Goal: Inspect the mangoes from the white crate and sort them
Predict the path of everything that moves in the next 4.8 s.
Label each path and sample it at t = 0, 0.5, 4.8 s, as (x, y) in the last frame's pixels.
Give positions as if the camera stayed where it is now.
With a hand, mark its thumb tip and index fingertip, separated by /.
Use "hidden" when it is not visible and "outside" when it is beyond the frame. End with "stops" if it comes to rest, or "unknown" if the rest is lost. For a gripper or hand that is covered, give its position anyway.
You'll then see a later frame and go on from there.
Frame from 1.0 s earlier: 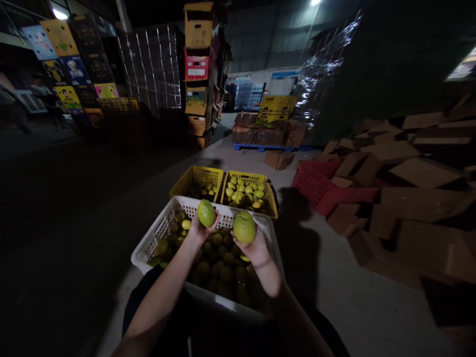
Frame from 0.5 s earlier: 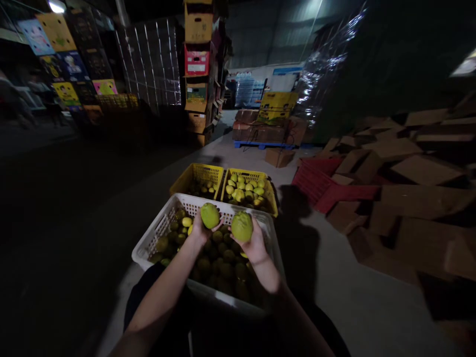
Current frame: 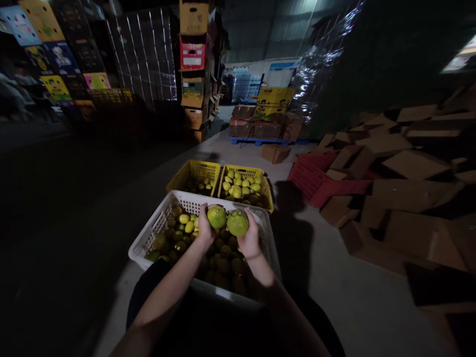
small green mango: (216, 216) (211, 208) hidden
large green mango: (237, 223) (247, 217) hidden
left hand: (207, 203)/(217, 206) (206, 199)/(216, 193) (224, 270)/(223, 270)
right hand: (244, 209)/(240, 209) (255, 207)/(249, 205) (272, 293)/(264, 280)

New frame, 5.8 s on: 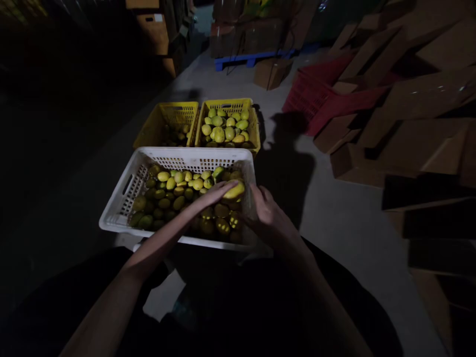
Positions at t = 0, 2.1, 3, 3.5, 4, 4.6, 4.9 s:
smooth yellow mango: (234, 189) (232, 189) (199, 215) (202, 200) (202, 195) (198, 193) (191, 191)
large wrinkled yellow mango: hidden (192, 204) (165, 199) (171, 193) (172, 192) (159, 193) (159, 192)
left hand: (237, 184)/(238, 188) (191, 203)/(193, 195) (159, 190)/(173, 180) (163, 179)/(175, 178) (160, 182)/(179, 174) (147, 178)/(163, 171) (147, 177)/(162, 171)
right hand: (240, 213)/(247, 186) (217, 195)/(232, 179) (205, 183)/(193, 201) (216, 172)/(194, 185) (211, 173)/(194, 180) (203, 179)/(199, 183) (194, 183)/(196, 179)

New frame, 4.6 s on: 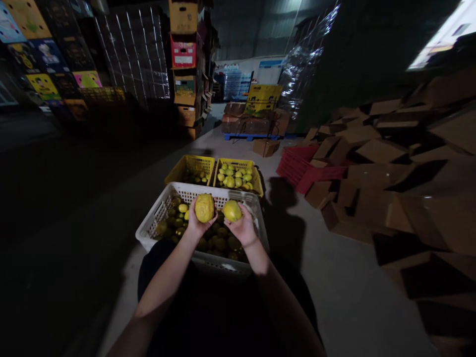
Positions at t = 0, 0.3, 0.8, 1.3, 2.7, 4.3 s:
large wrinkled yellow mango: (205, 208) (205, 207) (204, 207) (205, 208) (216, 217) (215, 216)
right hand: (237, 202)/(232, 205) (233, 202)/(232, 202) (228, 205)/(230, 202) (231, 201)/(225, 205) (210, 222)/(216, 205) (219, 203)/(215, 206)

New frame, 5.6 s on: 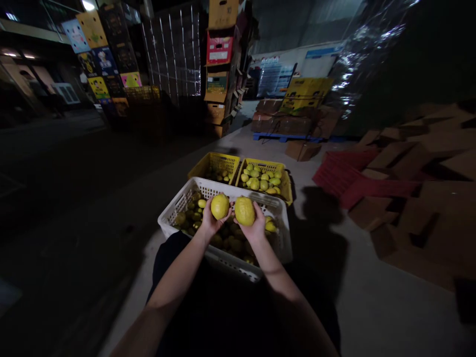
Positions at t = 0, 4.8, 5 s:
left hand: (214, 197)/(224, 193) (218, 230)/(217, 224) (221, 232)/(219, 223)
right hand: (253, 200)/(242, 198) (284, 234)/(293, 223) (289, 232)/(295, 226)

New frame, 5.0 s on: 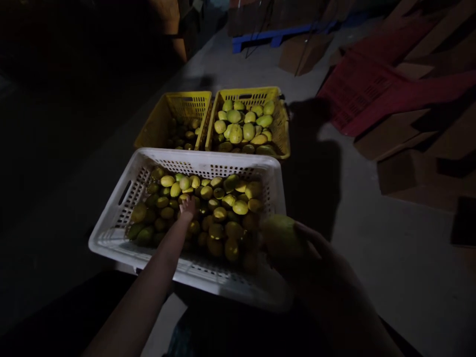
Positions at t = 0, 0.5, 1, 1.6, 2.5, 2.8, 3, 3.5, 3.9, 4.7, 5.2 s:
large yellow-green mango: (283, 237) (289, 239) (275, 240) (232, 254) (209, 239) (206, 241) (209, 228) (206, 225) (208, 216) (211, 229) (210, 211)
small yellow-green mango: hidden hidden (155, 220) (168, 221) (153, 223) (161, 219) (174, 214) (170, 217) (149, 215) (175, 193) (174, 188)
left hand: (196, 210)/(193, 198) (196, 223)/(192, 213) (138, 221)/(157, 214) (144, 194)/(185, 223) (111, 198)/(158, 221) (128, 188)/(168, 212) (149, 177)/(181, 216) (161, 198)/(178, 206) (167, 248)/(144, 193) (156, 191)/(158, 187) (152, 188)/(161, 172)
right hand: (280, 258)/(292, 229) (293, 255)/(299, 226) (296, 215)/(270, 209) (250, 225)/(235, 230) (219, 218)/(217, 210) (224, 210)/(212, 218) (229, 201)/(213, 210) (204, 212)/(207, 204) (185, 235)/(234, 191) (221, 257)/(230, 213) (233, 234)/(239, 201)

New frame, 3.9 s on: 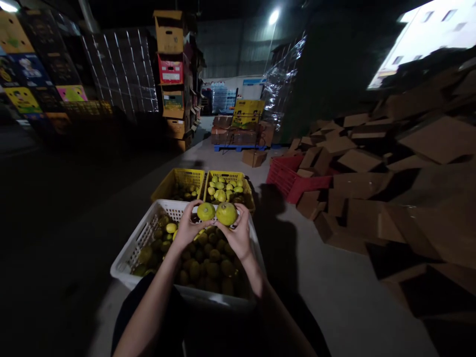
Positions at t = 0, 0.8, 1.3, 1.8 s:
left hand: (213, 223)/(204, 204) (202, 207)/(201, 207) (198, 208)/(201, 202) (208, 211)/(205, 207)
right hand: (218, 221)/(234, 204) (234, 217)/(233, 213) (235, 216)/(235, 212) (224, 218)/(225, 213)

